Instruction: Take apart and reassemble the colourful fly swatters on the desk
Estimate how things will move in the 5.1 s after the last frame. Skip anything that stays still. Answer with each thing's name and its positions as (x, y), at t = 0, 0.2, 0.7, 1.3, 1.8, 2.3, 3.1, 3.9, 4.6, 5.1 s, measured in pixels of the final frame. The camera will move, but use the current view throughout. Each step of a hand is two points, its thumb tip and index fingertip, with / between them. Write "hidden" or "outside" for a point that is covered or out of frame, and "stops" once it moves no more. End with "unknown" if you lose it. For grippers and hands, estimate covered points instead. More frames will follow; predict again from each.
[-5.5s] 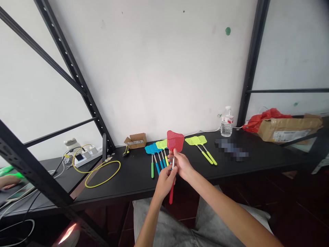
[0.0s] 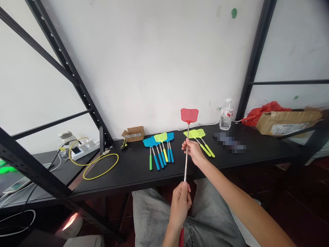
red fly swatter: (186, 173) (186, 172) (188, 171) (178, 151) (175, 146) (179, 146) (185, 152) (186, 150) (188, 153) (188, 156)
left hand: (185, 182)/(189, 193) (186, 188)/(189, 199) (186, 198)/(190, 211) (163, 165)/(160, 171) (154, 159)/(151, 163) (144, 159)/(142, 159) (133, 170)/(131, 169) (147, 167)/(148, 163) (166, 162)/(167, 161) (179, 163)/(178, 163)
right hand: (185, 137)/(184, 145) (186, 134)/(186, 142) (190, 127)/(190, 134) (203, 125)/(202, 130) (203, 126)/(201, 131) (221, 129)/(219, 130) (236, 131)/(227, 132) (221, 131)/(212, 134) (203, 138)/(195, 142) (192, 144)/(183, 149)

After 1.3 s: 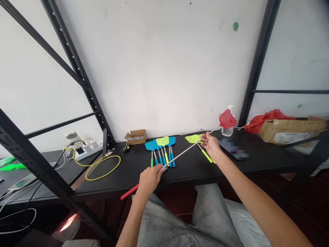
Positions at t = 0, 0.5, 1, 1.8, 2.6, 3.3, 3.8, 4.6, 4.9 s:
red fly swatter: (180, 155) (178, 151) (181, 151) (187, 156) (188, 155) (190, 157) (190, 161) (194, 140) (199, 141)
left hand: (164, 169)/(162, 175) (156, 162)/(153, 166) (146, 162)/(145, 162) (135, 173)/(134, 171) (149, 171)/(150, 167) (168, 166)/(169, 165) (181, 168)/(180, 168) (174, 165)/(174, 160) (172, 167)/(167, 158)
right hand: (205, 130)/(204, 136) (205, 132)/(203, 136) (224, 136)/(222, 136) (239, 138)/(229, 139) (224, 137)/(215, 140) (206, 144)/(197, 147) (194, 149)/(186, 154) (191, 143)/(190, 146) (199, 141)/(197, 139)

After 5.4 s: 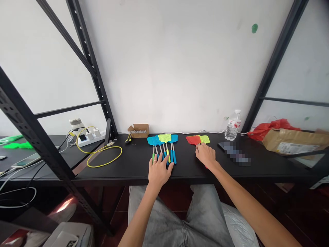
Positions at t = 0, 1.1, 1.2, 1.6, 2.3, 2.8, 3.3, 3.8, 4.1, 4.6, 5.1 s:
blue fly swatter: (174, 149) (179, 153) (179, 153) (184, 151) (187, 144) (185, 151) (188, 154) (190, 166) (189, 164) (186, 159) (186, 161)
left hand: (172, 163)/(169, 155) (171, 163)/(171, 156) (171, 163)/(171, 156) (170, 163)/(171, 157) (171, 160)/(171, 156) (183, 154)/(182, 154) (185, 158)/(183, 158) (188, 169)/(187, 180) (190, 165)/(187, 176) (188, 160)/(186, 172) (187, 164)/(187, 174)
right hand: (198, 149)/(197, 149) (177, 156)/(181, 158) (176, 155)/(181, 157) (182, 151)/(185, 155) (184, 147)/(183, 149) (192, 142)/(185, 147) (193, 142)/(190, 148) (197, 140)/(193, 147) (193, 141)/(190, 147) (189, 143)/(187, 149) (188, 146)/(186, 151)

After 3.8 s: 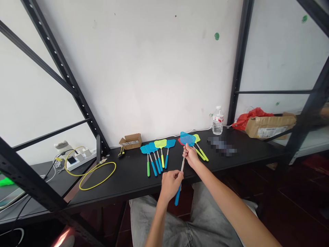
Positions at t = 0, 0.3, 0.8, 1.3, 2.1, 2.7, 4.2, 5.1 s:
blue fly swatter: (182, 167) (182, 166) (178, 162) (178, 164) (179, 164) (178, 163) (181, 157) (181, 162)
left hand: (181, 171)/(182, 182) (183, 167)/(182, 178) (181, 162)/(181, 174) (180, 166)/(182, 176) (179, 168)/(179, 180) (178, 165)/(180, 175) (180, 169)/(180, 179) (179, 174)/(177, 185)
right hand: (186, 141)/(184, 148) (183, 143)/(181, 149) (180, 146)/(179, 152) (178, 148)/(178, 154) (185, 143)/(183, 150) (178, 152)/(178, 158) (179, 155)/(178, 159) (183, 151)/(181, 156)

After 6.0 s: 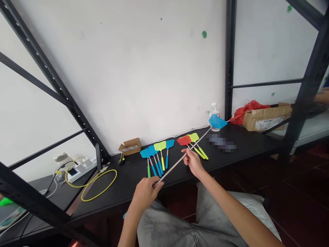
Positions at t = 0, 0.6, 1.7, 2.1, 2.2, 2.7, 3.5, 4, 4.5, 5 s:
blue fly swatter: (174, 167) (149, 178) (159, 175) (170, 170) (170, 170) (170, 167) (170, 166) (171, 168) (171, 161) (187, 147)
left hand: (161, 183)/(156, 192) (119, 200)/(115, 207) (142, 186)/(141, 195) (164, 176)/(164, 185) (165, 176)/(166, 186) (153, 181)/(154, 182) (160, 178)/(161, 183) (166, 176)/(169, 185) (169, 173)/(175, 181) (159, 179)/(157, 172)
right hand: (187, 149)/(183, 152) (198, 145)/(189, 149) (192, 148)/(186, 153) (187, 150)/(182, 156) (187, 151)/(182, 156) (193, 147)/(188, 151) (185, 151)/(180, 157) (182, 153)/(176, 159) (172, 164)/(169, 168) (189, 148)/(189, 146)

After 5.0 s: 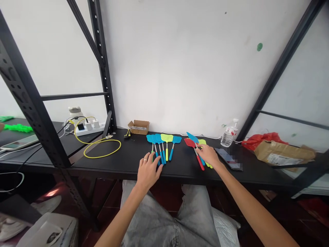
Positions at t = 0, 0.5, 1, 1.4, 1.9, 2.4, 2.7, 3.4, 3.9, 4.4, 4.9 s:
blue fly swatter: (197, 148) (193, 153) stops
blue fly swatter: (173, 148) (173, 148) (173, 147) (177, 149) (168, 149) (169, 152) (166, 165) (180, 155) (176, 153) (176, 154) (184, 150)
left hand: (162, 164)/(161, 158) (162, 166)/(162, 158) (161, 166)/(161, 158) (161, 166)/(161, 158) (163, 163)/(163, 161) (164, 163)/(163, 170) (171, 163)/(170, 169) (180, 157)/(178, 166) (176, 154)/(176, 165) (177, 153)/(177, 164) (180, 159)/(178, 168)
right hand: (197, 149)/(197, 148) (193, 153)/(194, 152) (175, 145)/(178, 151) (175, 147)/(177, 150) (167, 147)/(165, 150) (173, 144)/(171, 148) (167, 152)/(164, 157) (188, 133)/(187, 139) (181, 136)/(178, 141) (179, 140)/(177, 145) (194, 130)/(193, 135)

